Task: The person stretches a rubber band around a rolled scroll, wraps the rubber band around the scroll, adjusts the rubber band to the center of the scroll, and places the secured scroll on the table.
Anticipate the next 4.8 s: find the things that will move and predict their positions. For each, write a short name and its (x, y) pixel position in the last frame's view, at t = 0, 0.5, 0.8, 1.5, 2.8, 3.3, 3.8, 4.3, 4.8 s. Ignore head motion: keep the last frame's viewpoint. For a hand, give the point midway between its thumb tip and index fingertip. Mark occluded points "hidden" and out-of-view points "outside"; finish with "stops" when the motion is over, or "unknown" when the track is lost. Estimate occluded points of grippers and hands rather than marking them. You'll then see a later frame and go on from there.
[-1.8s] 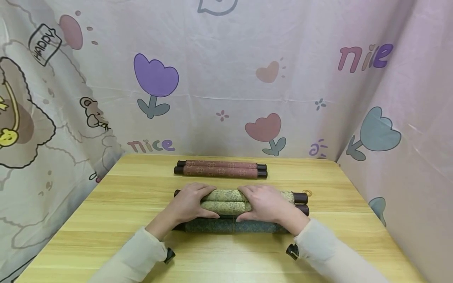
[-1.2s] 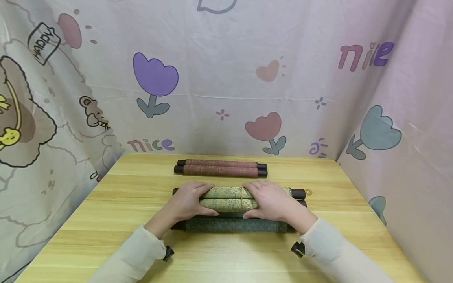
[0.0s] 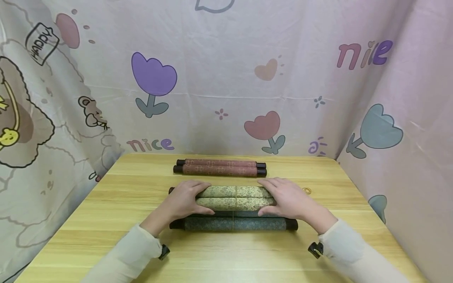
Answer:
right hand: (253, 198) (265, 199) (268, 200) (268, 197) (264, 196) (263, 197) (264, 194) (266, 194) (273, 190)

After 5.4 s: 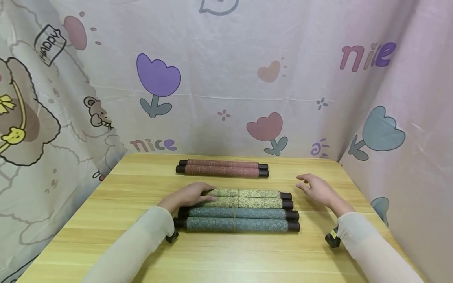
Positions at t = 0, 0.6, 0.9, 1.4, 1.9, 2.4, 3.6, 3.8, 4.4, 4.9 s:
yellow rubber band: hidden (308, 192) (308, 193) (310, 195) (302, 187) (281, 183) (248, 190) (247, 189) (251, 186) (253, 184)
left hand: (212, 195) (212, 195) (212, 196) (212, 196) (215, 189) (225, 186) (243, 193) (240, 193) (234, 190) (233, 194)
right hand: (295, 182) (304, 189) (306, 193) (310, 196) (302, 185) (280, 180) (244, 190) (247, 188) (261, 183) (268, 177)

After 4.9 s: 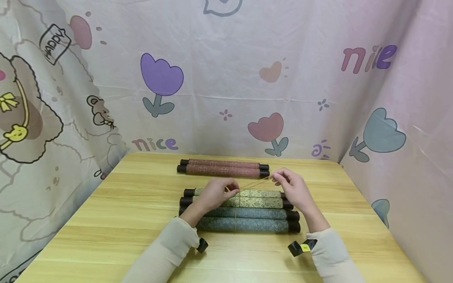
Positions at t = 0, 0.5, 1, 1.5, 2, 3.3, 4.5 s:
yellow rubber band: (255, 184) (255, 181) (256, 183) (258, 185) (258, 179) (272, 185) (268, 186)
left hand: (235, 193) (234, 191) (236, 193) (243, 189) (243, 184) (229, 166) (227, 173)

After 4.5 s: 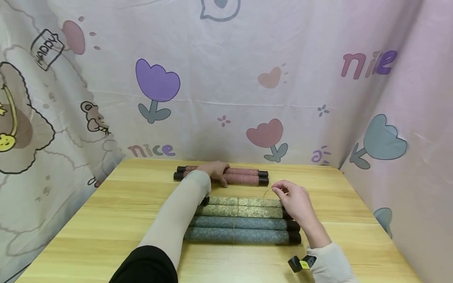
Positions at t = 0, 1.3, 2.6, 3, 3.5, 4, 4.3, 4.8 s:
red patterned rolled scroll: (222, 175) (220, 176) (223, 191) (226, 196) (225, 207) (220, 208) (220, 204) (216, 194)
yellow rubber band: (268, 195) (278, 200) (272, 193) (276, 198) (279, 206) (278, 202) (277, 197) (276, 185)
left hand: (225, 180) (222, 180) (220, 195) (223, 200) (225, 209) (225, 211) (224, 207) (220, 196)
right hand: (269, 189) (270, 191) (274, 180) (270, 181) (274, 178) (273, 173) stops

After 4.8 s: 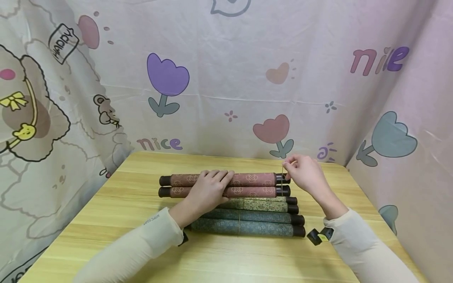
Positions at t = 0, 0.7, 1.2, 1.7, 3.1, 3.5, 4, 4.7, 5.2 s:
red patterned rolled scroll: (224, 186) (225, 182) (227, 176) (227, 174) (212, 190) (214, 193) (217, 198) (220, 201) (223, 205)
yellow rubber band: (282, 179) (283, 178) (279, 161) (276, 150) (267, 170) (269, 176) (271, 181) (271, 191) (265, 195)
left hand: (227, 188) (224, 185) (223, 179) (226, 176) (216, 189) (218, 193) (221, 197) (227, 203) (232, 206)
right hand: (280, 165) (284, 166) (289, 158) (284, 157) (276, 170) (273, 170) (271, 178) (272, 186) (262, 186)

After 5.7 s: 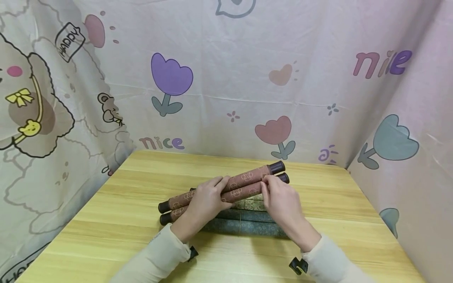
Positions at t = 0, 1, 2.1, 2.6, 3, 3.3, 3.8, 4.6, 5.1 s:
red patterned rolled scroll: (224, 193) (221, 187) (219, 202) (220, 203) (221, 205) (221, 206) (230, 207) (245, 201) (247, 204)
yellow rubber band: (262, 181) (267, 171) (270, 199) (272, 203) hidden hidden hidden hidden hidden
left hand: (228, 194) (223, 188) (224, 204) (225, 207) (227, 209) (227, 211) (231, 209) (213, 199) (212, 203)
right hand: (259, 185) (269, 187) (269, 196) (263, 207) (260, 210) (257, 212) (257, 215) (273, 208) (275, 212)

